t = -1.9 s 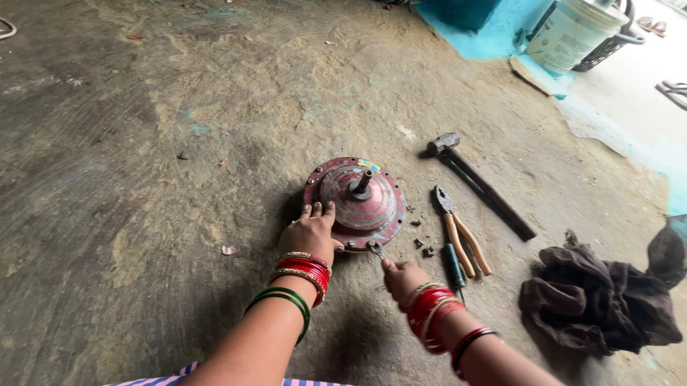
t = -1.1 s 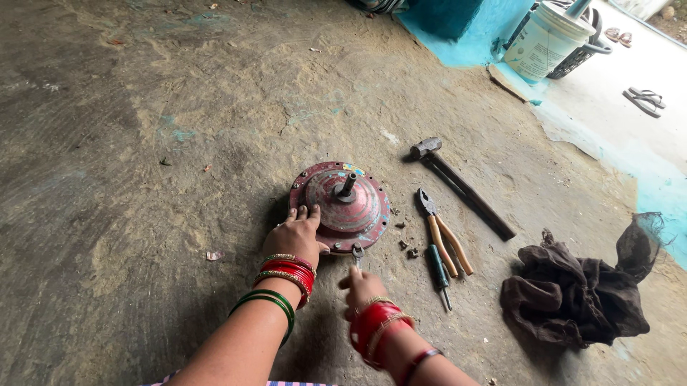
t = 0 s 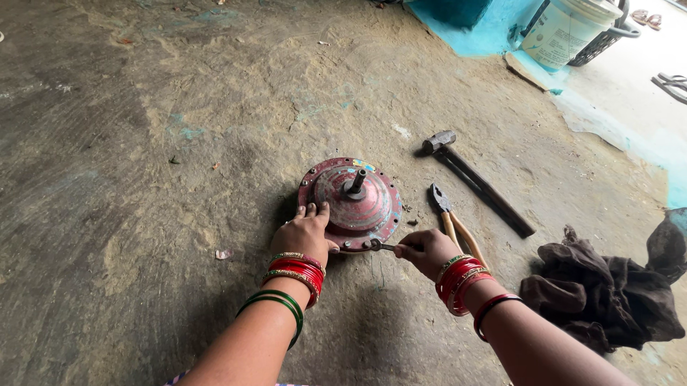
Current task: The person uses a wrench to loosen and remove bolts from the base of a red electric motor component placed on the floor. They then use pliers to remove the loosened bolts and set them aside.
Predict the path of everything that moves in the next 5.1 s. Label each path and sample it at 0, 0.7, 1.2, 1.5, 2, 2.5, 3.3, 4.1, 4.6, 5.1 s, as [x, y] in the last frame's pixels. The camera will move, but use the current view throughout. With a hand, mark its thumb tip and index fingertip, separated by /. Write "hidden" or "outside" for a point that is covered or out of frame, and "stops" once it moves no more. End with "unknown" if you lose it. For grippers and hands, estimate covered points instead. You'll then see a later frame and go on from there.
small steel wrench: [388, 247] [387, 245] [383, 254] [376, 258] [362, 247] [394, 242] [356, 236] [388, 259] [383, 261] [389, 241]
left hand: [334, 244]/[323, 202] [329, 237]/[318, 190] [326, 237]/[312, 195] [325, 238]/[311, 198] stops
right hand: [396, 250]/[402, 255] [392, 248]/[409, 253] [386, 257]/[403, 278] [377, 265]/[387, 294] [358, 246]/[350, 265] [374, 260]/[390, 263] [371, 244]/[374, 238] [396, 266]/[398, 278] [389, 270]/[388, 283] [407, 243]/[411, 247]

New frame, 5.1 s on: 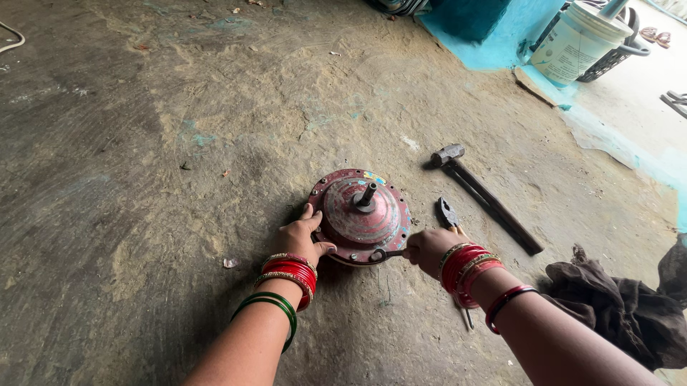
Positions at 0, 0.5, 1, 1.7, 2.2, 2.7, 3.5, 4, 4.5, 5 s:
small steel wrench: [394, 253] [373, 279] [366, 272] [364, 269] [383, 272] [387, 260] [387, 273] [375, 277] [386, 269] [388, 237]
right hand: [412, 256]/[416, 260] [373, 290]/[365, 301] [361, 278]/[350, 283] [352, 273]/[344, 275] [391, 290]/[386, 303] [394, 268]/[398, 278] [386, 289]/[380, 299] [370, 291]/[365, 299] [397, 288]/[390, 287] [407, 237]/[399, 242]

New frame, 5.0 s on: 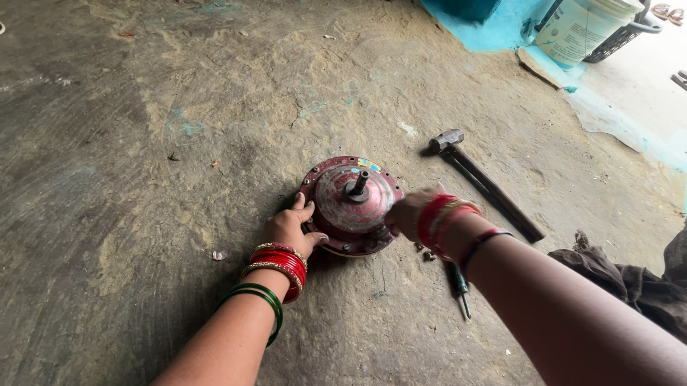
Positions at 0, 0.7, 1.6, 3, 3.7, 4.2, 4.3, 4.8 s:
small steel wrench: [383, 228] [390, 257] [386, 250] [413, 262] [398, 258] [394, 264] [393, 260] [384, 255]
left hand: [324, 241]/[312, 203] [323, 239]/[312, 203] [322, 240]/[311, 203] [367, 251]/[359, 244] [372, 261]/[366, 246] [334, 237]/[336, 220] [324, 232]/[305, 196] [329, 247]/[309, 207]
right hand: [402, 228]/[394, 233] [397, 268]/[400, 277] [400, 256]/[399, 267] [417, 274]/[412, 278] [403, 275]/[399, 271] [399, 279]/[395, 279] [400, 275]/[397, 275] [397, 266]/[392, 266]

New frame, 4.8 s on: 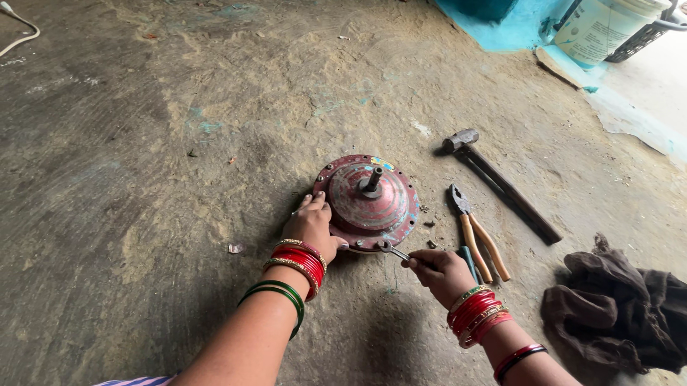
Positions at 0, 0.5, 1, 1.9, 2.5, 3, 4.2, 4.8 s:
small steel wrench: [399, 254] [368, 259] [403, 262] [392, 258] [376, 254] [411, 249] [378, 248] [401, 247]
right hand: [412, 265]/[407, 266] [361, 257]/[351, 262] [413, 269]/[404, 286] [393, 263]/[386, 279] [365, 250]/[358, 259] [417, 252]/[412, 262] [364, 252]/[361, 255] [409, 254]/[401, 264]

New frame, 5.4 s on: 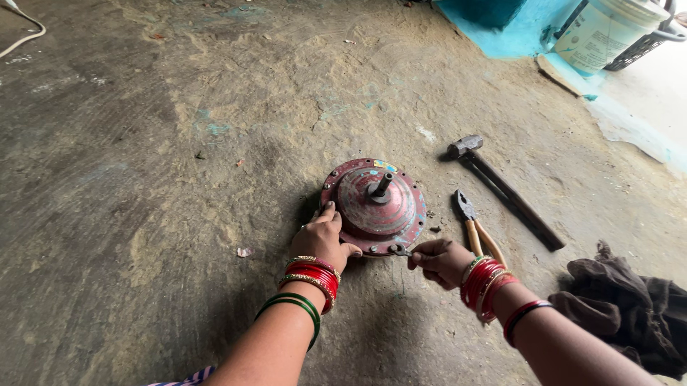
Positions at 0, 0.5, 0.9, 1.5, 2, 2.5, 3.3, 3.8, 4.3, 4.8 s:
small steel wrench: [406, 253] [397, 258] [381, 259] [415, 257] [408, 250] [398, 257] [396, 266] [397, 248] [413, 253] [406, 249]
right hand: [412, 256]/[412, 271] [398, 263]/[394, 279] [373, 254]/[369, 257] [419, 265]/[415, 273] [414, 251]/[415, 264] [404, 262]/[398, 277] [397, 267]/[389, 280] [405, 254]/[411, 265] [419, 256]/[427, 269] [414, 254]/[424, 267]

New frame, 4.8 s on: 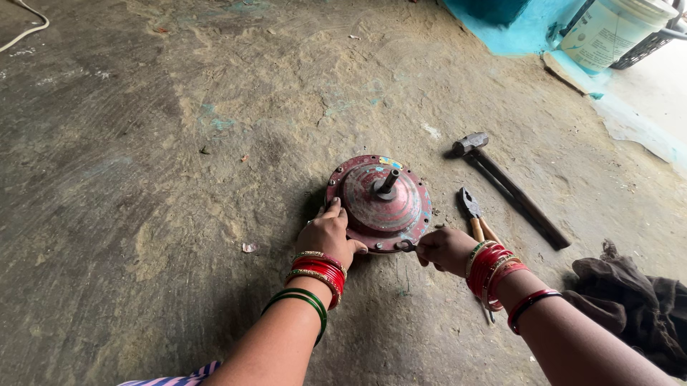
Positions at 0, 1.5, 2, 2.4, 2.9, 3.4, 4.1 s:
small steel wrench: [411, 247] [400, 250] [434, 247] [433, 239] [423, 241] [428, 237] [421, 253]
left hand: [365, 249]/[342, 217] [363, 250]/[341, 214] [329, 236]/[339, 203] [349, 226]/[319, 198] [342, 221]/[336, 204] [333, 217]/[326, 222] [357, 235]/[341, 176]
right hand: [419, 252]/[429, 265] [401, 251]/[397, 263] [441, 262]/[436, 256] [434, 253]/[435, 242] [428, 253]/[428, 249] [432, 245]/[418, 245] [432, 258]/[423, 266]

